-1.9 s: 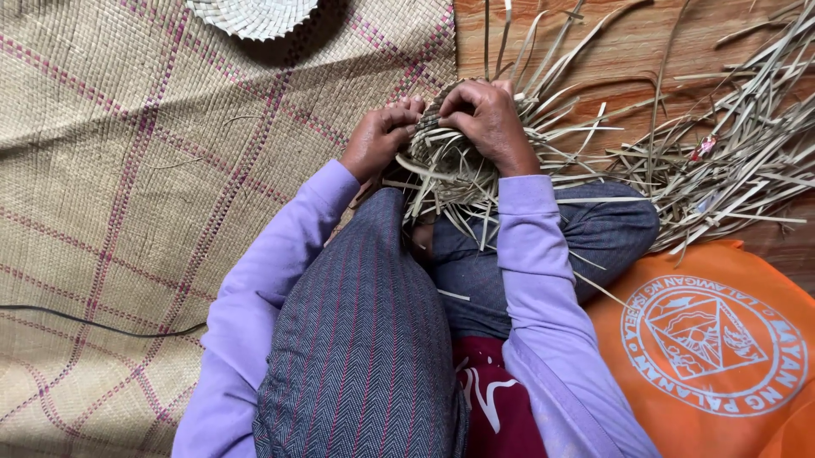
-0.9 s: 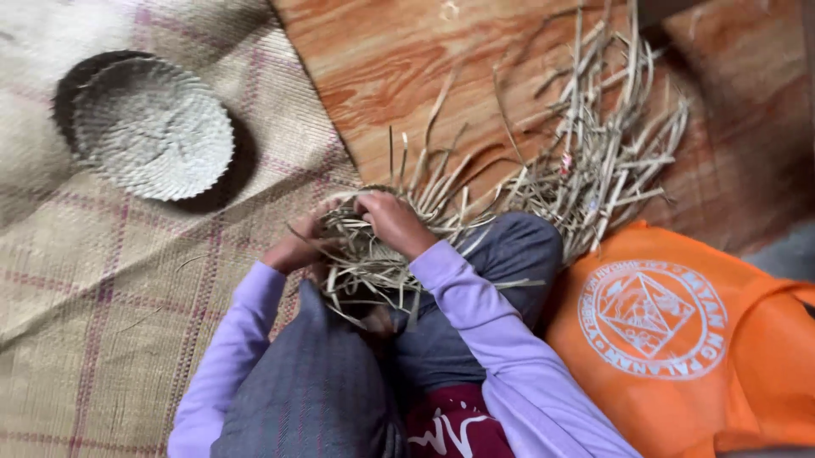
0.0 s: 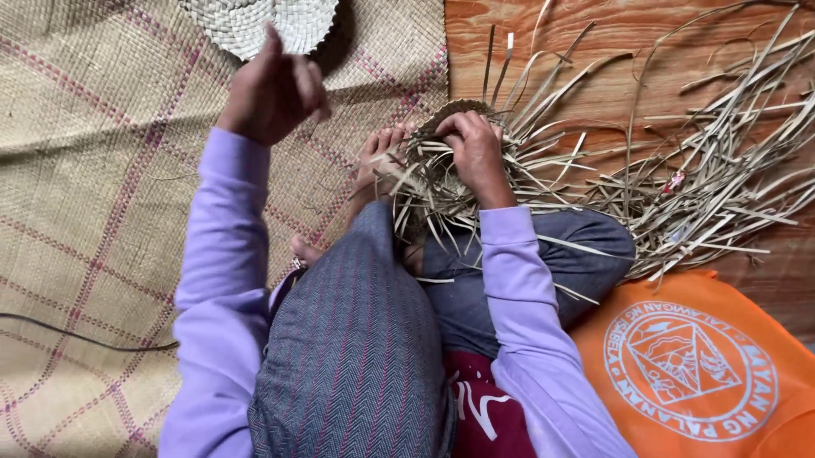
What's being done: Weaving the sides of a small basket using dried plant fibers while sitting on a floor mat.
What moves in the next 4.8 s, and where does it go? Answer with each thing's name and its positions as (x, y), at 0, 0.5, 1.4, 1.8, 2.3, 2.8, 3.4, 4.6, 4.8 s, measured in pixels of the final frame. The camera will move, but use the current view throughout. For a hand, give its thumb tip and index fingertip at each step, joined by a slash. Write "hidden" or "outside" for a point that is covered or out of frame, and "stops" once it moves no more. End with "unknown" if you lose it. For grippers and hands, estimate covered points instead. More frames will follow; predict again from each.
left hand: (266, 27)/(295, 99) (395, 115)/(399, 112) (397, 102)/(388, 105) (401, 144)/(402, 140) (406, 146)/(407, 139) (407, 142)/(404, 134) (401, 147)/(398, 126) (409, 148)/(406, 142) (409, 147)/(404, 143)
right hand: (447, 137)/(441, 135) (442, 135)/(437, 135) (434, 142)/(436, 138) (438, 146)/(436, 137) (431, 145)/(431, 138) (428, 145)/(428, 138) (421, 147)/(426, 141) (424, 139)/(427, 134) (434, 139)/(435, 137)

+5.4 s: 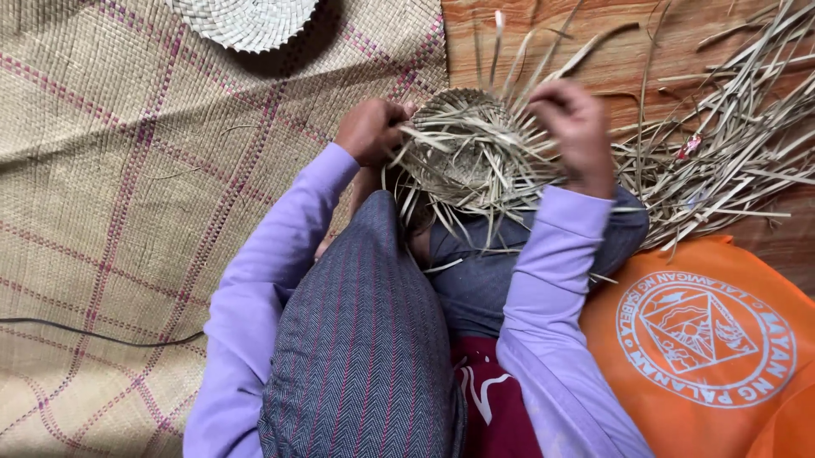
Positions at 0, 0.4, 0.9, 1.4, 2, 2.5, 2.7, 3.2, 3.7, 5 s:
partly woven small fiber basket: (461, 146) (450, 151) (447, 152) (442, 147) (452, 154) (457, 151) (450, 152) stops
left hand: (407, 128)/(406, 135) (410, 127)/(400, 129) (410, 151)/(381, 112) (402, 132)/(370, 98) (411, 121)/(401, 119) (410, 126)/(404, 119) (404, 122)/(401, 108) (391, 119)/(400, 97) (400, 122)/(402, 114) (416, 139)/(397, 125)
right hand: (536, 106)/(532, 95) (435, 108)/(436, 109) (435, 124)/(444, 122) (432, 125)/(437, 119) (456, 121)/(461, 120) (539, 103)/(548, 87) (450, 102)/(455, 103) (431, 118)/(436, 112) (428, 124)/(436, 118) (427, 125)/(440, 121)

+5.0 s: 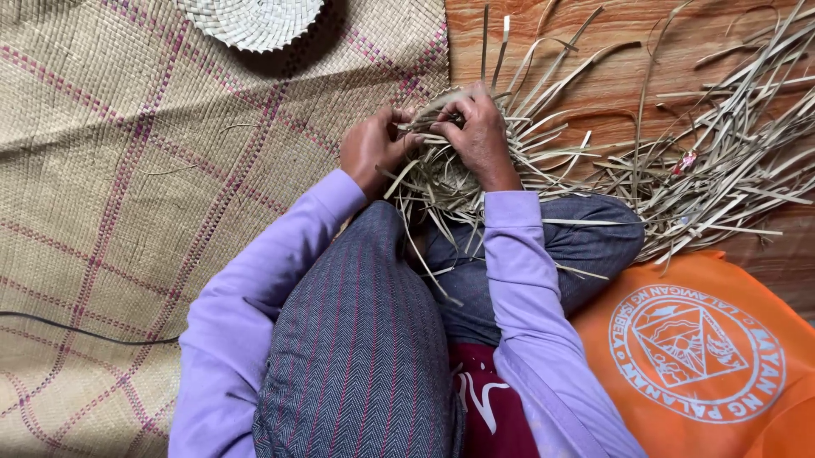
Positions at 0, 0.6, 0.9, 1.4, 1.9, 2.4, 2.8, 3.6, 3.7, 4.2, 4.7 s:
partly woven small fiber basket: (453, 151) (453, 154) (454, 155) (451, 152) (454, 152) (453, 154) (454, 153) (456, 148) (459, 146) (477, 125) (455, 151)
left hand: (424, 138)/(405, 123) (424, 131)/(412, 123) (424, 136)/(409, 128) (421, 136)/(408, 130) (420, 128)/(411, 124) (419, 129)/(411, 125) (419, 126)/(413, 125) (410, 171)/(411, 116) (419, 166)/(417, 119) (432, 120)/(435, 77) (430, 90)/(443, 98)
right hand: (435, 124)/(449, 121) (447, 126)/(458, 127) (449, 128)/(458, 129) (439, 124)/(453, 126) (442, 131)/(453, 130) (448, 132)/(457, 131) (448, 132)/(456, 131) (453, 117)/(462, 122) (450, 120)/(459, 119) (464, 111)/(479, 112) (468, 130)/(476, 131)

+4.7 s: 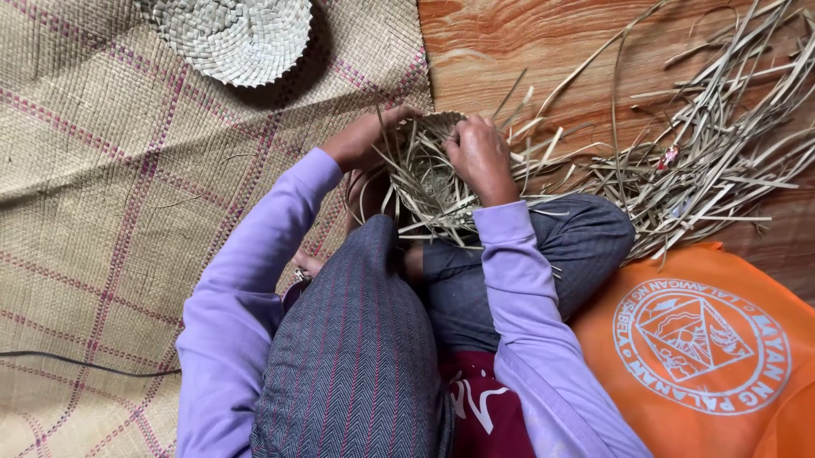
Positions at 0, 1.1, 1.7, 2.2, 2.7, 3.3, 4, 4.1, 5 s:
left hand: (408, 113)/(423, 119) (449, 189)/(441, 155) (430, 221)/(461, 198) (407, 137)/(404, 131) (401, 138)/(406, 134) (399, 143)/(409, 136) (401, 144)/(410, 137) (400, 144)/(410, 136) (402, 151)/(408, 136)
right hand: (451, 147)/(459, 146) (442, 136)/(437, 120) (445, 114)/(438, 107) (443, 140)/(442, 132) (443, 139)/(443, 135) (438, 139)/(437, 133) (437, 140)/(434, 136) (438, 142)/(433, 138) (429, 146)/(421, 138)

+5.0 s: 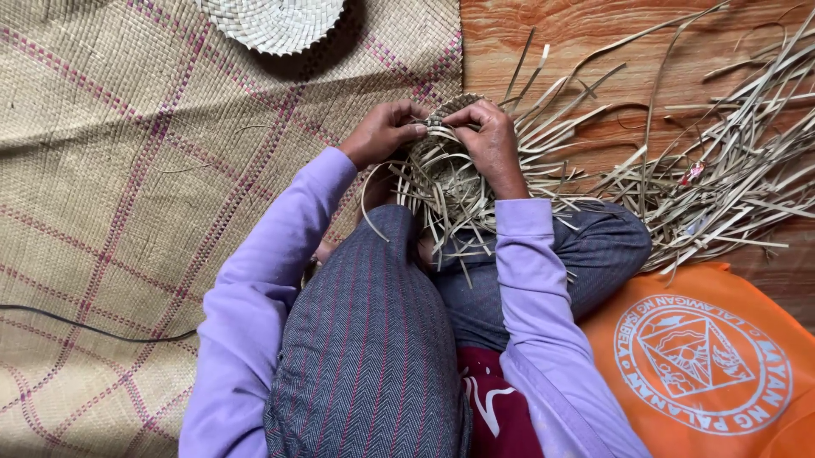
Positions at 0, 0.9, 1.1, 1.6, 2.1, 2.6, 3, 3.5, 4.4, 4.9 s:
left hand: (425, 134)/(432, 120) (403, 125)/(412, 119) (417, 124)/(415, 122) (412, 47)/(413, 42) (411, 129)/(405, 127) (412, 128)/(411, 122) (420, 124)/(418, 119) (429, 119)/(421, 118) (427, 132)/(423, 126) (427, 131)/(422, 131)

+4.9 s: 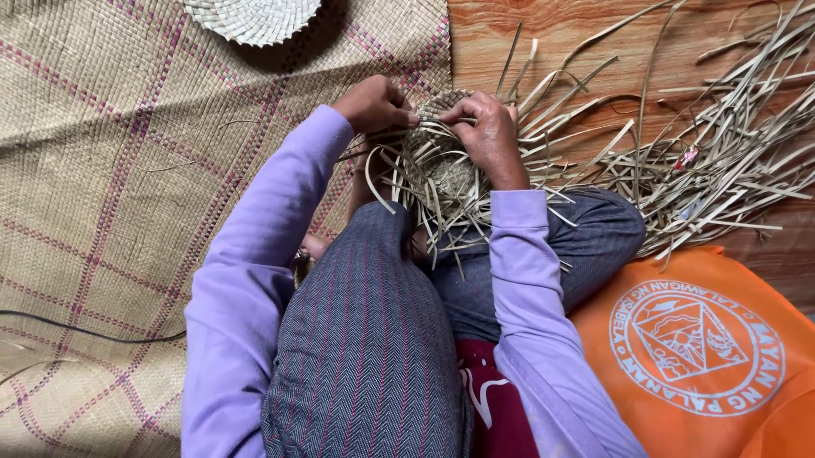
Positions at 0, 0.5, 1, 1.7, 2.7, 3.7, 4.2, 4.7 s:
left hand: (413, 122)/(409, 122) (417, 127)/(409, 127) (412, 126)/(407, 124) (431, 139)/(406, 134) (421, 121)/(417, 116) stops
right hand: (447, 125)/(446, 122) (463, 134)/(466, 129) (568, 111)/(563, 106) (437, 128)/(443, 119) (457, 131)/(463, 127) (443, 127)/(448, 121) (444, 134)/(451, 128) (446, 134)/(451, 131)

